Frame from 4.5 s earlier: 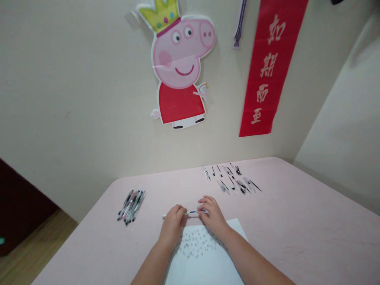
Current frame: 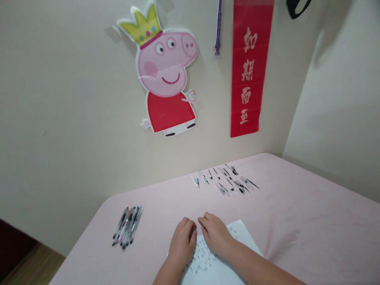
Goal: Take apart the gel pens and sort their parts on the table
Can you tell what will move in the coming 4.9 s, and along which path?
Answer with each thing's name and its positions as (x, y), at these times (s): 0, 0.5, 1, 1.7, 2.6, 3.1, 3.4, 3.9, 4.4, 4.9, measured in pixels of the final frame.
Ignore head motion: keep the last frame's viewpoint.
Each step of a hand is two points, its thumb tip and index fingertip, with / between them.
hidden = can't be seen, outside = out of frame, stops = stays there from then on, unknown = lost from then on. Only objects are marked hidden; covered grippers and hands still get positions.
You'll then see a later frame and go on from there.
clear gel pen barrel: hidden hidden hidden (131, 224) (187, 218) (189, 225) (185, 233) (183, 233) (182, 235) (177, 230)
left hand: (193, 231)/(198, 232) (194, 230)/(197, 232) (152, 222)/(154, 217) (138, 229)/(136, 230) (177, 225)/(178, 227) (185, 228)/(189, 228) (195, 229)/(199, 230) (195, 229)/(197, 233) (195, 229)/(197, 231) (188, 225)/(192, 221)
right hand: (204, 225)/(199, 225) (205, 225)/(199, 226) (206, 226)/(199, 227) (205, 226)/(198, 226) (204, 216)/(200, 209) (203, 224)/(200, 224) (203, 226)/(199, 226) (202, 227)/(198, 225) (202, 228)/(198, 227) (207, 218)/(204, 218)

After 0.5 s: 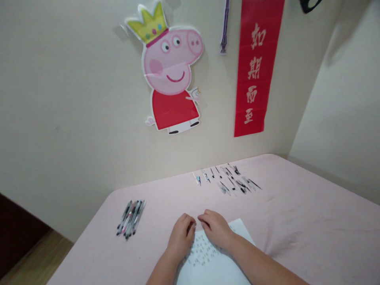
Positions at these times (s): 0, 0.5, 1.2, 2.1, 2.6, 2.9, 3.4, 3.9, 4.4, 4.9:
clear gel pen barrel: hidden hidden (134, 216) (187, 214) (189, 221) (184, 228) (183, 228) (181, 230) (177, 225) (177, 221)
left hand: (193, 225)/(197, 228) (154, 216)/(156, 212) (140, 221)/(138, 222) (178, 220)/(178, 222) (185, 223)/(189, 224) (195, 225)/(198, 226) (194, 225)/(197, 229) (194, 225)/(197, 227) (188, 220)/(192, 217) (180, 210)/(181, 208)
right hand: (204, 222)/(198, 223) (205, 223)/(199, 224) (205, 222)/(198, 223) (203, 213)/(200, 206) (202, 221)/(200, 221) (203, 222)/(199, 223) (202, 223)/(197, 221) (202, 224)/(197, 223) (207, 215)/(204, 215) (208, 210)/(204, 206)

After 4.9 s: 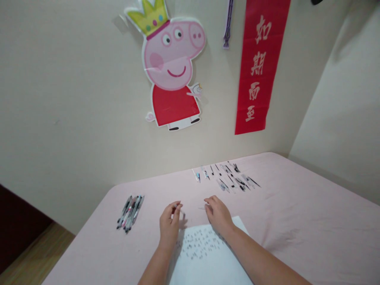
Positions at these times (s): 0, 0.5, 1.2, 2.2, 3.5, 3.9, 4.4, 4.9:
clear gel pen barrel: (176, 216) (178, 217) (177, 218) (179, 218) (184, 218) (183, 218) (178, 213) (175, 209)
left hand: (179, 206)/(180, 204) (180, 206)/(179, 203) (179, 208)/(178, 205) (183, 208)/(181, 206) (189, 213)/(188, 208) (188, 212)/(186, 205) (182, 208)/(182, 209) (181, 207)/(180, 208)
right hand: (207, 206)/(203, 203) (201, 209)/(201, 217) (200, 213)/(200, 219) (200, 215)/(200, 216) (200, 215)/(199, 217) (200, 216)/(199, 218) (201, 216)/(199, 216) (203, 212)/(197, 210)

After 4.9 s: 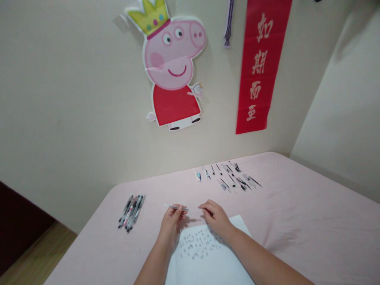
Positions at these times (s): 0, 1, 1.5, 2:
clear gel pen barrel: (176, 208) (186, 220) (192, 215) (197, 212)
black ink refill: (179, 208) (194, 196) stops
left hand: (182, 206)/(182, 207) (186, 206)/(178, 200) (192, 210)/(192, 208) (198, 209)/(197, 207)
right hand: (204, 211)/(198, 210) (210, 206)/(208, 208) stops

